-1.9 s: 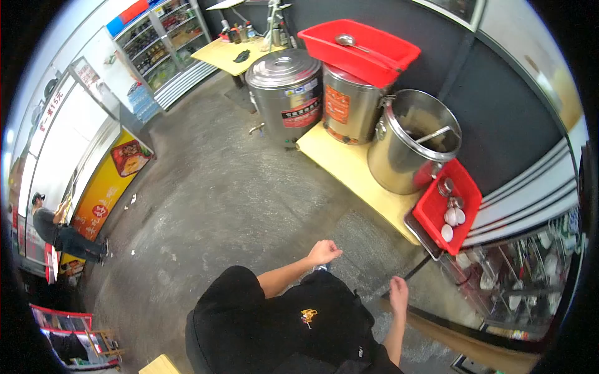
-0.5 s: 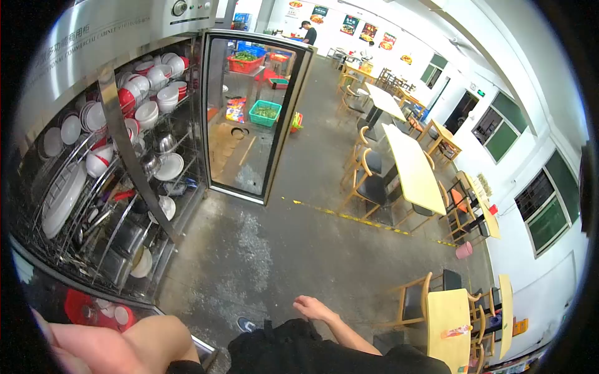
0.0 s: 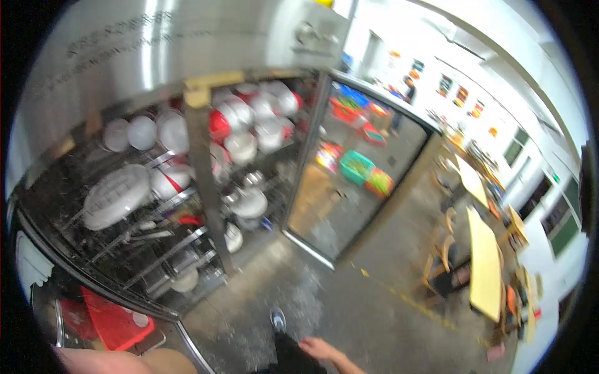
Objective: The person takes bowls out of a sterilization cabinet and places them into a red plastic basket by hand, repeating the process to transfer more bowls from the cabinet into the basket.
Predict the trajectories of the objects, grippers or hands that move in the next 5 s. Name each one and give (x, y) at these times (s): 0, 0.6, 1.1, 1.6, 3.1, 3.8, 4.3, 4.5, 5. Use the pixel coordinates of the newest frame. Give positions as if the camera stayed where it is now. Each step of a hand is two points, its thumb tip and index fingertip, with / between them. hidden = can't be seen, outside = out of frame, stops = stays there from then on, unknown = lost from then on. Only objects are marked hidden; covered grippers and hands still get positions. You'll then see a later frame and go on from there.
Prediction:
stack of white bowls: hidden hidden hidden hidden (93, 181) (159, 196) (204, 214) (221, 222) (219, 220)
right hand: (299, 346)/(299, 344) (264, 244)/(265, 244) (236, 255)/(238, 256) (226, 253)/(226, 253) (115, 208)/(125, 168) (163, 202)/(163, 199) (207, 208)/(207, 205) (225, 217)/(227, 214) (223, 216)/(228, 212)

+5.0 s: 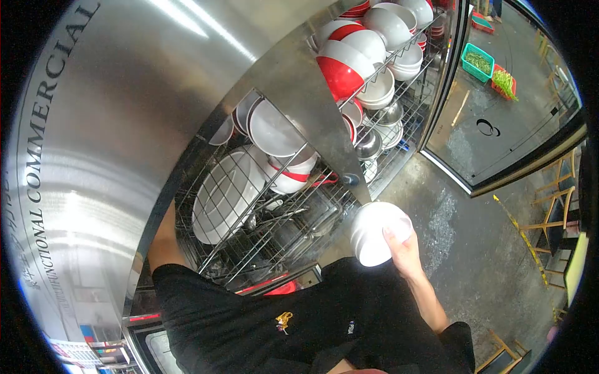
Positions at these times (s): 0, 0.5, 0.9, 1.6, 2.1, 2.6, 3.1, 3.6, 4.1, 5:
stack of white bowls: (380, 233) (375, 236) (377, 241) (374, 244) (365, 244) (373, 239) (369, 240) (363, 233) (372, 260) outside
stack of red bowls: (221, 131) hidden hidden hidden (224, 129) (224, 129) (205, 155) (186, 229) (231, 320) outside
left hand: (245, 91)/(239, 70) (208, 124)/(202, 107) (199, 133)/(194, 116) unknown
right hand: (387, 230)/(389, 215) (380, 234)/(381, 223) (380, 241)/(382, 230) (377, 243)/(378, 232) (370, 243)/(370, 230) (378, 238)/(378, 226) (375, 238)/(372, 229) (364, 231)/(358, 228) (372, 252)/(365, 248) outside

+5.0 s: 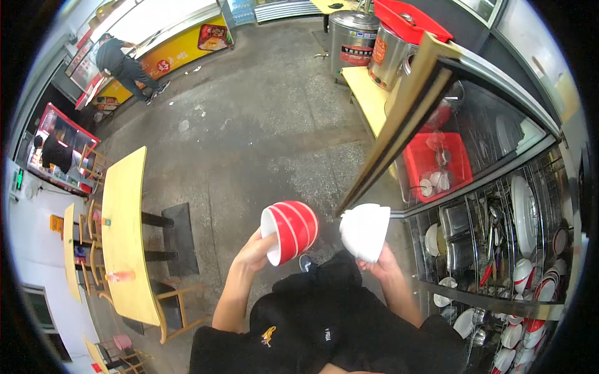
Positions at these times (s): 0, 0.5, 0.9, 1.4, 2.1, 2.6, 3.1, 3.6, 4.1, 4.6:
stack of white bowls: (365, 231) (326, 138) (357, 123) (392, 115) (426, 149) (424, 169) stops
stack of red bowls: (289, 231) (261, 124) (305, 67) (360, 36) (422, 70) (448, 92) (458, 98) (447, 115) (448, 126) (436, 138)
left hand: (283, 235)/(288, 221) (260, 153)/(265, 148) (302, 97)/(309, 101) (366, 64)/(374, 72) (405, 85)/(405, 92) (428, 101)/(423, 107) (439, 108)/(434, 113) (428, 127)/(422, 128) (437, 134)/(422, 142) (378, 109)/(370, 112)
right hand: (368, 238)/(359, 232) (329, 142)/(325, 142) (355, 123)/(360, 128) (387, 117)/(388, 120) (423, 149)/(424, 154) (425, 171)/(421, 173) (428, 168)/(424, 174) (449, 127)/(437, 129) (432, 146)/(429, 149) (424, 154)/(419, 157)

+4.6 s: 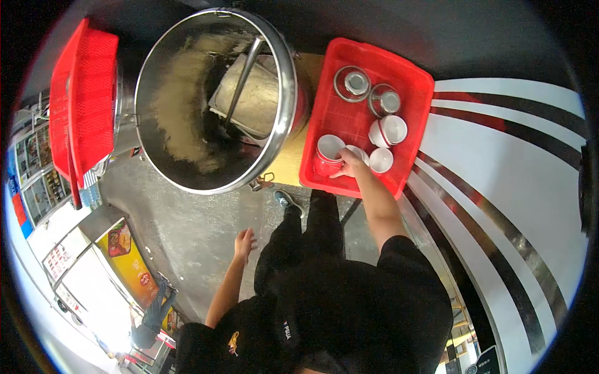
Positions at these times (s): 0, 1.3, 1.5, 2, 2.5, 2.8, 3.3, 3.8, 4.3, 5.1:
stack of red bowls: (329, 153) (292, 241) hidden hidden hidden hidden hidden hidden hidden hidden
stack of white bowls with one red band: hidden hidden hidden (548, 254) (548, 254) (548, 254) (548, 254) (550, 247) (549, 242) (542, 268)
left hand: (250, 229)/(251, 230) (211, 255)/(217, 255) (243, 256)/(246, 257) (338, 315)/(334, 312) (379, 311)/(376, 307) (413, 298)/(410, 295) (521, 303)/(526, 298) (550, 255)/(553, 243) (547, 253)/(549, 238) (545, 275)/(544, 257)
right hand: (337, 157)/(335, 153) (329, 267)/(330, 271) (326, 295)/(323, 295) (340, 326)/(340, 323) (359, 325)/(357, 322) (374, 322)/(372, 320) (411, 303)/(408, 301) (468, 286)/(466, 285) (498, 281)/(496, 278) (545, 283)/(549, 268)

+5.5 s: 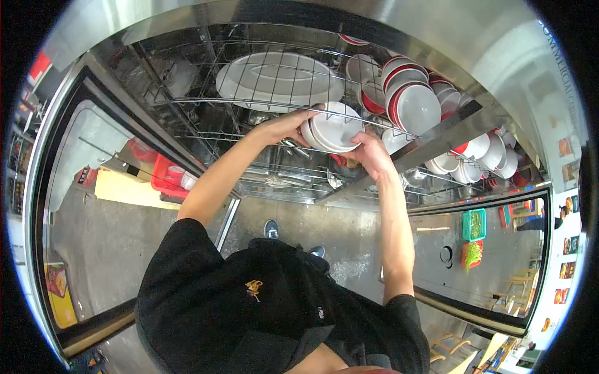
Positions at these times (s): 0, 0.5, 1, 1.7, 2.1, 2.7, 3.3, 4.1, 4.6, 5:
stack of white bowls with one red band: (332, 128) (339, 123) (338, 128) (345, 178) (366, 197) (350, 215) (348, 216) (372, 226) (375, 231) (380, 249)
left hand: (318, 105)/(324, 112) (316, 115)/(321, 126) (335, 153)/(326, 120) (338, 211)/(329, 154) (341, 170)/(356, 175) (343, 205)/(352, 195) (337, 205)/(348, 195) (365, 221)/(375, 195) (397, 159)/(401, 124) (354, 30)/(341, 28)
right hand: (354, 137)/(349, 123) (359, 128)/(347, 126) (362, 129)/(351, 133) (366, 189)/(359, 174) (392, 203)/(387, 183) (407, 219)/(401, 210) (372, 236)/(383, 214) (394, 249)/(395, 214) (389, 244)/(386, 225) (392, 263)/(393, 246)

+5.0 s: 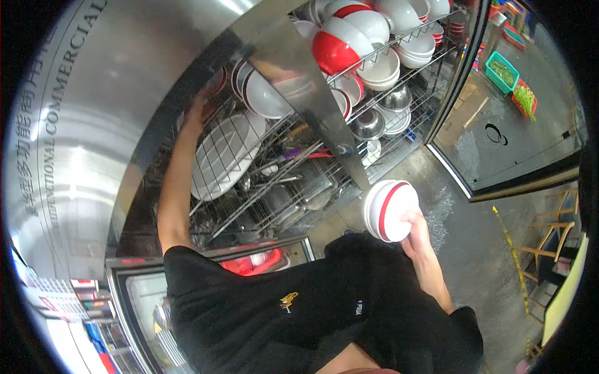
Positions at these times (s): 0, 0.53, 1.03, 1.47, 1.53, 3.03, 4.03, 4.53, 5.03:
stack of white bowls with one red band: (390, 210) (403, 218) (407, 202) (413, 201) (413, 204) (392, 203) (397, 207) (403, 206) (376, 197)
stack of red and white bowls: (216, 81) (217, 85) (212, 104) (246, 104) (249, 103) (274, 88) (283, 80) (264, 93) (231, 114)
left hand: (204, 88)/(203, 91) (200, 88)/(198, 92) (188, 105)/(193, 101) (219, 103)/(229, 101) (221, 101)/(232, 99) (258, 96)/(255, 79) (266, 92)/(273, 78) (246, 105)/(251, 87) (213, 133)/(221, 122)
right hand: (403, 219)/(399, 198) (411, 229)/(412, 210) (417, 213)/(413, 195) (422, 213)/(418, 194) (423, 214)/(418, 196) (401, 212)/(394, 198) (403, 221)/(397, 204) (408, 219)/(402, 203) (387, 205)/(383, 185)

